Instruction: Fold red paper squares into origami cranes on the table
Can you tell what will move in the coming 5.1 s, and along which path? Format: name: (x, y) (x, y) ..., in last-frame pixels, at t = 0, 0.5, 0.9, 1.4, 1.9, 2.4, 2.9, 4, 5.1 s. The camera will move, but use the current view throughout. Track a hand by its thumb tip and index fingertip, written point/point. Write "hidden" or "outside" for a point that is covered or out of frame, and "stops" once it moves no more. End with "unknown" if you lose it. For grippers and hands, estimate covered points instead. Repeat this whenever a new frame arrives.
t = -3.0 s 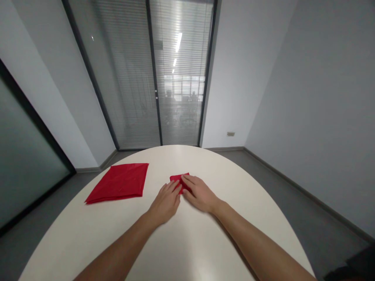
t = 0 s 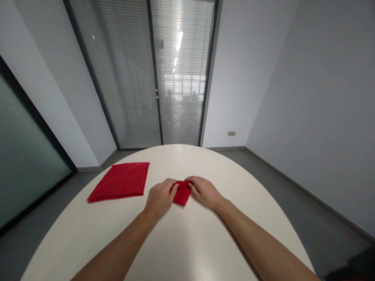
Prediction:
small folded red paper: (182, 192) (181, 188) (180, 194) (189, 198) (191, 201) (191, 203) (192, 203) (189, 203) (190, 195)
left hand: (175, 185)/(177, 185) (171, 184)/(171, 176) (171, 180)/(168, 176) (168, 183)/(168, 174) (167, 185)/(171, 182) (168, 184)/(172, 184) (173, 181)/(172, 176) (169, 176)/(169, 179) (171, 179)/(170, 176)

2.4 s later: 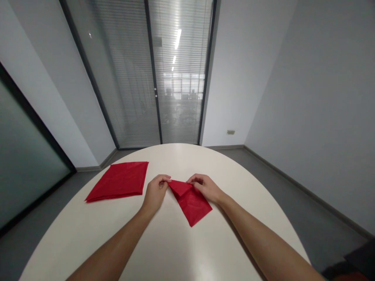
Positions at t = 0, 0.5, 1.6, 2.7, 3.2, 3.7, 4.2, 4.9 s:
small folded red paper: (190, 201) (191, 201) (188, 201) (190, 193) (191, 193) (191, 196) (193, 200) (185, 189)
left hand: (167, 182)/(170, 182) (172, 179)/(170, 174) (167, 174)/(167, 177) (169, 177)/(168, 174) (169, 178)/(168, 177) (168, 176)/(167, 177) (176, 189)/(182, 182) (178, 192)/(180, 185)
right hand: (194, 186)/(188, 185) (186, 186)/(186, 184) (187, 187)/(184, 184) (189, 182)/(187, 174) (191, 178)/(188, 177) (189, 180)/(186, 180) (191, 184)/(188, 182) (187, 190)/(185, 178)

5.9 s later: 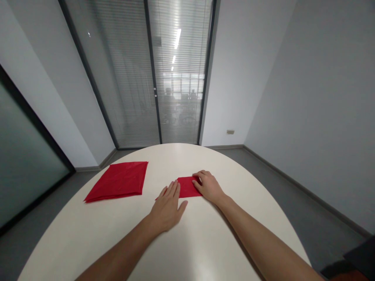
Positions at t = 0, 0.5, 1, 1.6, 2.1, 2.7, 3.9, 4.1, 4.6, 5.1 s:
left hand: (186, 201)/(181, 185) (188, 203)/(182, 186) (188, 201)/(183, 187) (182, 196)/(178, 180) (181, 196)/(182, 185) (177, 196)/(180, 182) (177, 193)/(178, 181) (177, 194)/(178, 181) stops
right hand: (194, 180)/(192, 176) (196, 177)/(193, 175) (191, 182)/(190, 171) (192, 192)/(180, 187) (189, 191)/(179, 187) (180, 206)/(178, 183) (177, 208)/(184, 186) (181, 204)/(190, 185) (178, 205)/(182, 184) (183, 198)/(184, 181)

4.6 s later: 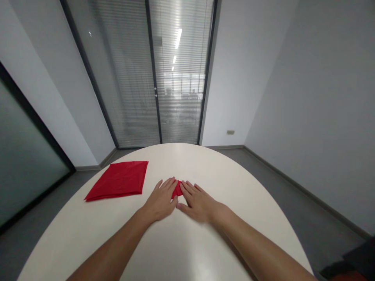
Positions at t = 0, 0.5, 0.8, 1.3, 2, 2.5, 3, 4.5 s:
left hand: (175, 197)/(178, 183) (174, 197)/(180, 185) (174, 195)/(180, 185) (177, 205)/(181, 188) (173, 197)/(179, 186) (175, 197)/(179, 188) (175, 201)/(181, 189) (178, 197)/(182, 193)
right hand: (176, 205)/(180, 184) (181, 198)/(183, 182) (178, 206)/(178, 185) (184, 195)/(183, 181) (184, 201)/(183, 182) (184, 196)/(181, 189) (185, 195)/(181, 189) (184, 193)/(183, 194)

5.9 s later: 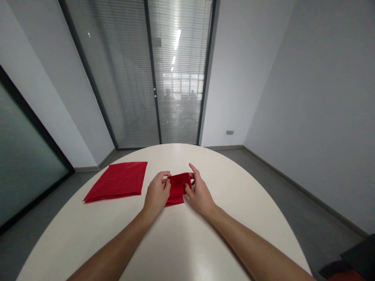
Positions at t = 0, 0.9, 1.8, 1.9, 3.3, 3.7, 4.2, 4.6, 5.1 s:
left hand: (167, 181)/(171, 175) (168, 181)/(173, 181) (174, 178)/(171, 179) (174, 178)/(171, 179) (173, 177)/(175, 174) (176, 178)/(173, 174) (178, 193)/(182, 181) (179, 198)/(184, 184) (174, 195)/(177, 182)
right hand: (187, 185)/(189, 165) (192, 173)/(187, 172) (191, 177)/(189, 175) (191, 177)/(189, 176) (189, 177)/(189, 174) (187, 180)/(187, 173) (186, 180)/(187, 170) (179, 194)/(176, 182) (180, 198)/(181, 181)

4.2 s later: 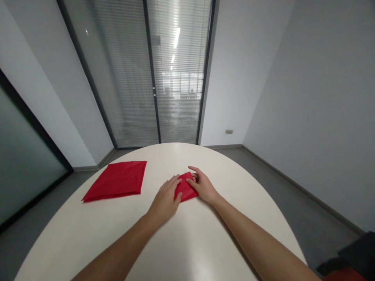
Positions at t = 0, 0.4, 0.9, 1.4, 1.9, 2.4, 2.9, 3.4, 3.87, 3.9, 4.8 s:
small folded red paper: (185, 187) (182, 188) (181, 191) (179, 188) (177, 185) (174, 187) (177, 188) stops
left hand: (179, 192)/(182, 180) (180, 197)/(184, 183) (174, 194)/(177, 181) (173, 196)/(176, 183) (174, 194)/(179, 185) (173, 195)/(173, 181) (172, 192)/(176, 181) (171, 192)/(177, 183) (174, 194)/(176, 183) (174, 194)/(176, 183) (177, 198)/(180, 189)
right hand: (187, 178)/(188, 168) (179, 192)/(176, 180) (180, 197)/(181, 179) (180, 202)/(178, 181) (177, 196)/(179, 185) (177, 195)/(175, 180) (178, 198)/(175, 181) (179, 201)/(177, 182) (182, 201)/(179, 187) (182, 202)/(178, 187) (186, 200)/(180, 192)

